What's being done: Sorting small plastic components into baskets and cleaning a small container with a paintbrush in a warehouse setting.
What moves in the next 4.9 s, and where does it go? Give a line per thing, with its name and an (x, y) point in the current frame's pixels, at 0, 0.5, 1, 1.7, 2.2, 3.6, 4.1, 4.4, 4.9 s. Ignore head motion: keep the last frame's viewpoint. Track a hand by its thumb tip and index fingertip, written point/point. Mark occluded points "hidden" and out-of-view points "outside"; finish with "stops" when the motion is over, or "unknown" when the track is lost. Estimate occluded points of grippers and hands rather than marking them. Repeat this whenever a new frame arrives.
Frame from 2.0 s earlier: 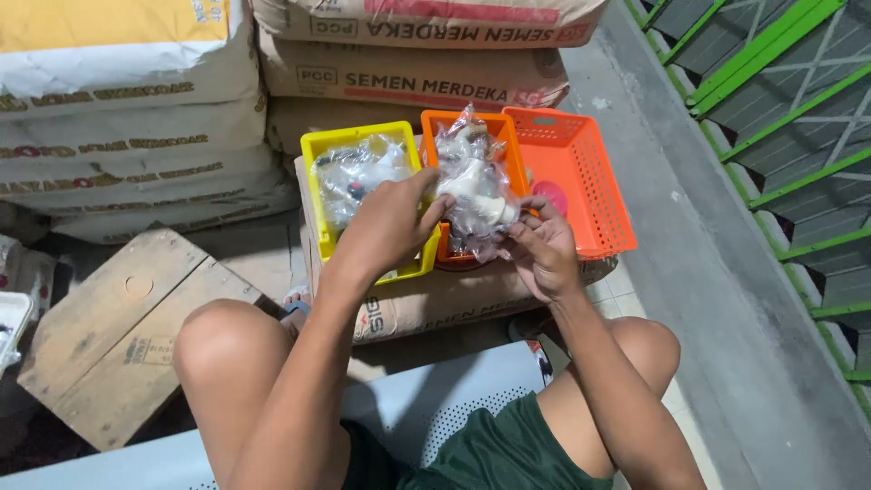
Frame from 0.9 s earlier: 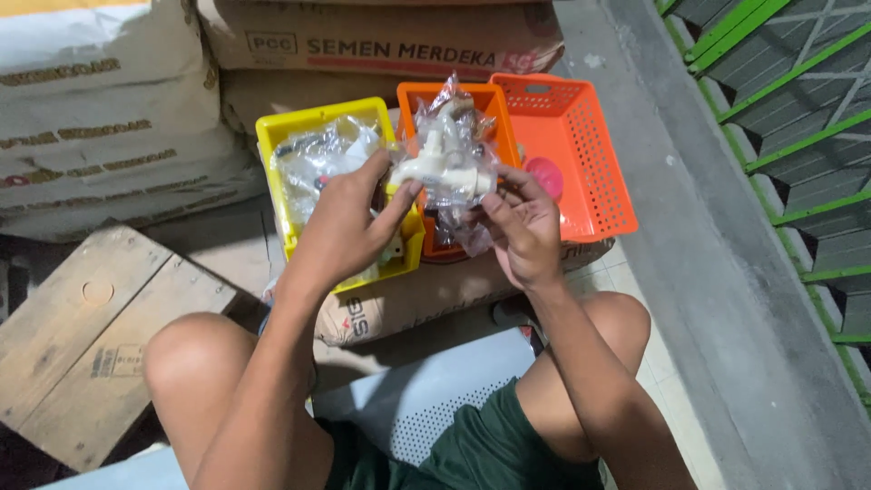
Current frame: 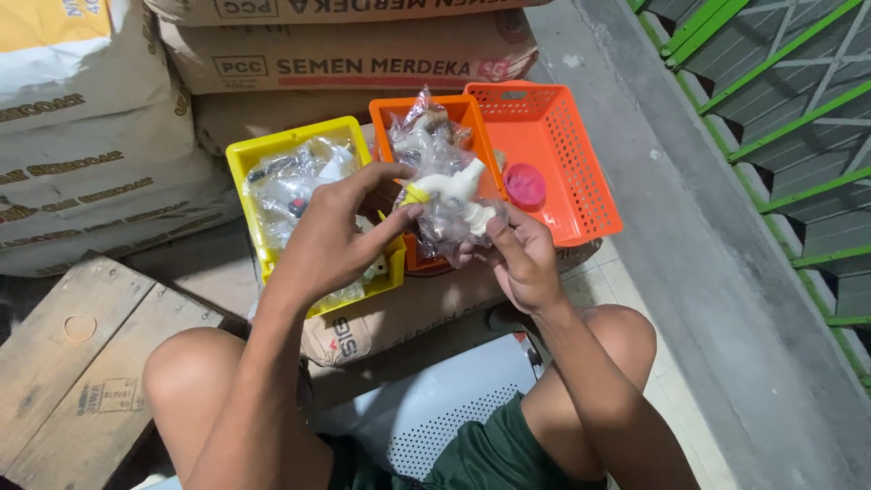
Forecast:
white plastic faucet in clear bag: (449, 199) (425, 244) (417, 248) (426, 252) (410, 267) (459, 193) (475, 199) stops
left hand: (414, 212)/(413, 173) (398, 204)/(402, 167) (404, 200)/(411, 188) (404, 198)/(405, 208) (405, 200)/(400, 212) (340, 290)/(355, 269) (335, 261)/(347, 247) (294, 328)/(307, 311) (436, 411)/(451, 369)
right hand: (493, 218)/(473, 216) (484, 226)/(465, 203) (472, 232)/(464, 199) (474, 232)/(468, 205) (472, 233)/(461, 208) (475, 215)/(487, 169) (494, 198)/(504, 160) (545, 174)/(563, 148) (539, 174)/(561, 152)

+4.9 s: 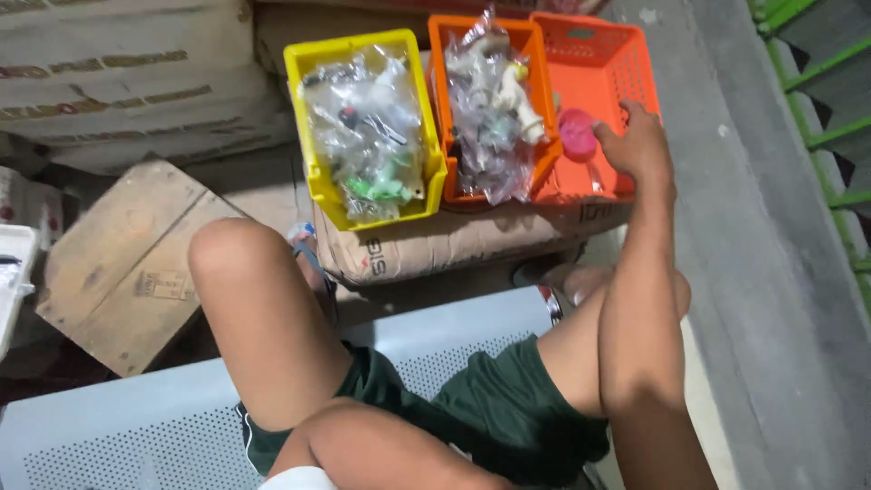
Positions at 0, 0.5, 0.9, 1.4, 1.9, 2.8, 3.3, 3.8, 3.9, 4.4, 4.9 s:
small round pink container: (577, 133) (586, 129) (601, 118) (584, 96) (571, 111) (521, 81) (502, 81) (488, 72) (484, 66) (489, 55) (484, 57)
left hand: (469, 299)/(487, 269) (579, 316)/(605, 276) (456, 119)/(464, 107) (492, 122)/(491, 103) (496, 134)/(502, 125) (469, 113)/(485, 107) (458, 104)/(478, 95) (446, 103)/(463, 92) (447, 99)/(463, 86) (451, 93)/(461, 79) (446, 90)/(456, 79)
right hand: (596, 124)/(624, 103) (586, 144)/(603, 119) (612, 130)/(614, 127) (590, 131)/(591, 96) (535, 133)/(537, 103) outside unknown

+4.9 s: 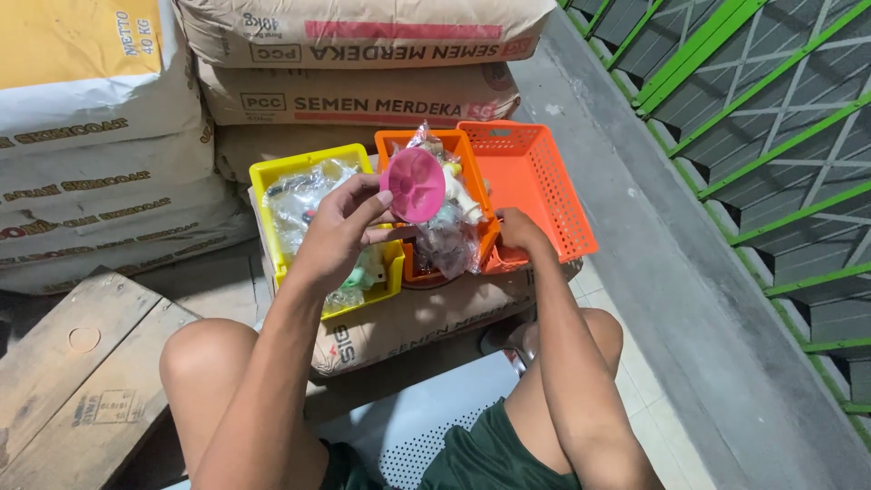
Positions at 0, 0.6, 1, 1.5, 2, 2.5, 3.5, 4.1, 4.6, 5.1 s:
small round pink container: (414, 185) (418, 180) (412, 173) (414, 183) (403, 178) (406, 176) (400, 174) stops
paintbrush with red-tipped cream handle: hidden (497, 199) (535, 159) (486, 194) (480, 194) (478, 188) (470, 202) (470, 192) (475, 191) (470, 200)
left hand: (390, 194)/(398, 183) (408, 196)/(406, 170) (405, 191)/(397, 165) (408, 200)/(397, 176) (409, 197)/(395, 174) (409, 195)/(392, 174) (398, 193)/(387, 174) stops
right hand: (486, 230)/(487, 227) (494, 227)/(497, 222) (561, 192)/(558, 179) (529, 195)/(509, 182) (520, 201)/(501, 194) (517, 202)/(499, 191) (510, 207)/(490, 204) (504, 205)/(487, 195) (516, 199)/(498, 191) (508, 202)/(490, 197)

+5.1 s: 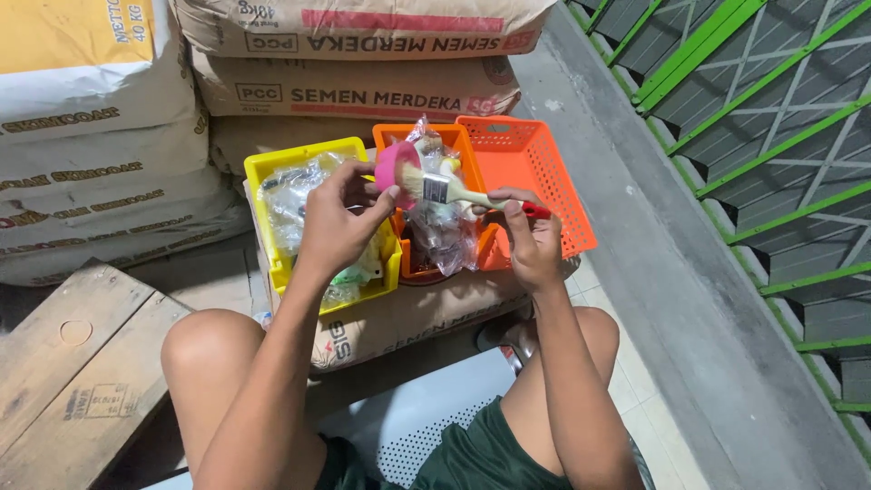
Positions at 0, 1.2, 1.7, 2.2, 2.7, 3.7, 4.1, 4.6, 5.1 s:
small round pink container: (396, 174) (406, 182) (406, 179) (411, 187) (391, 166) (395, 168) (394, 169) (398, 171) (404, 174)
left hand: (398, 190)/(384, 173) (408, 203)/(393, 178) (407, 200)/(392, 178) (417, 206)/(398, 186) (397, 188)/(377, 168) (398, 187)/(381, 165) (399, 186)/(382, 169) (403, 191)/(384, 171) (405, 192)/(391, 174)
right hand: (509, 199)/(491, 194) (525, 196)/(503, 196) (518, 201)/(492, 203) (519, 199)/(498, 198) (504, 205)/(482, 198) (522, 198)/(494, 191) (518, 197)/(486, 188) (530, 190)/(496, 181) (532, 193)/(496, 184)

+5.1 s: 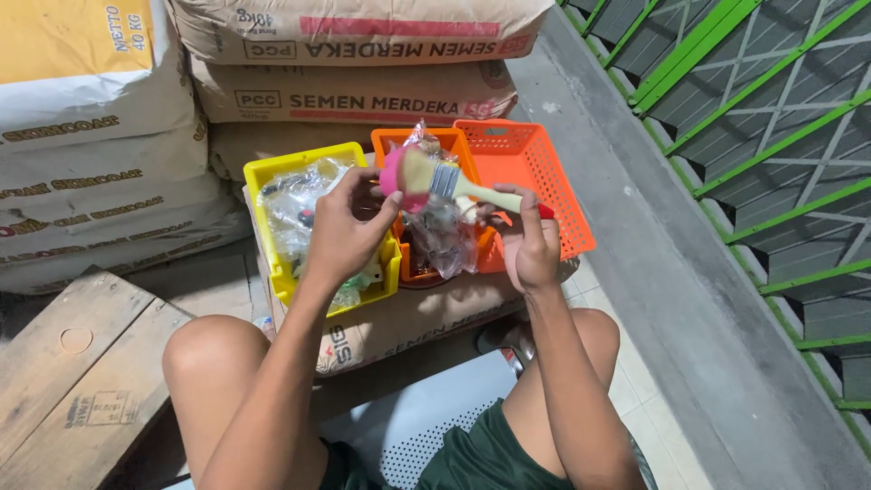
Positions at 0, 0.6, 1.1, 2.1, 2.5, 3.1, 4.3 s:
right hand: (530, 195)/(494, 187) (529, 196)/(495, 192) (536, 194)/(498, 190) (529, 200)/(498, 193) (516, 207)/(489, 192) (532, 198)/(501, 192) (523, 199)/(500, 188)

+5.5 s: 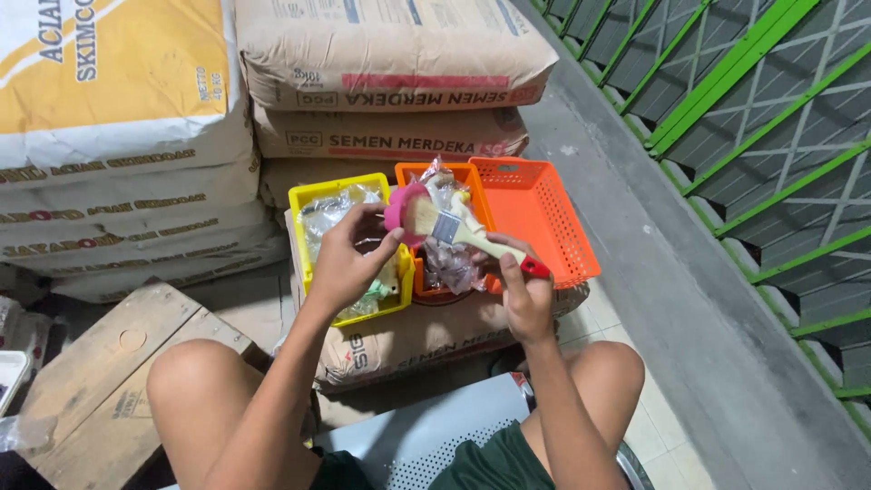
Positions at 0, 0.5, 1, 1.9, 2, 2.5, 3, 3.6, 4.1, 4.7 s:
small round pink container: (406, 214) (415, 277) (396, 348) (400, 368) (399, 373) (405, 386) (410, 373) (405, 370) (391, 371) (390, 378)
paintbrush with red-tipped cream handle: (476, 240) (494, 290) (488, 356) (515, 403) (519, 407) (524, 410) (527, 400) (506, 410) (492, 392) (504, 382)
left hand: (403, 232)/(391, 211) (402, 278)/(405, 265) (379, 362)/(376, 309) (385, 390)/(396, 320) (386, 392)/(398, 322) (386, 415)/(403, 329) (396, 396)/(404, 323) (399, 399)/(396, 323) (384, 396)/(380, 323) (387, 405)/(378, 326)
right hand: (505, 252)/(488, 233) (538, 287)/(514, 272) (519, 347)/(491, 328) (571, 406)/(520, 379) (579, 417)/(528, 385) (586, 430)/(538, 397) (571, 418)/(531, 386) (563, 422)/(523, 398) (531, 409)/(500, 384) (551, 393)/(517, 374)

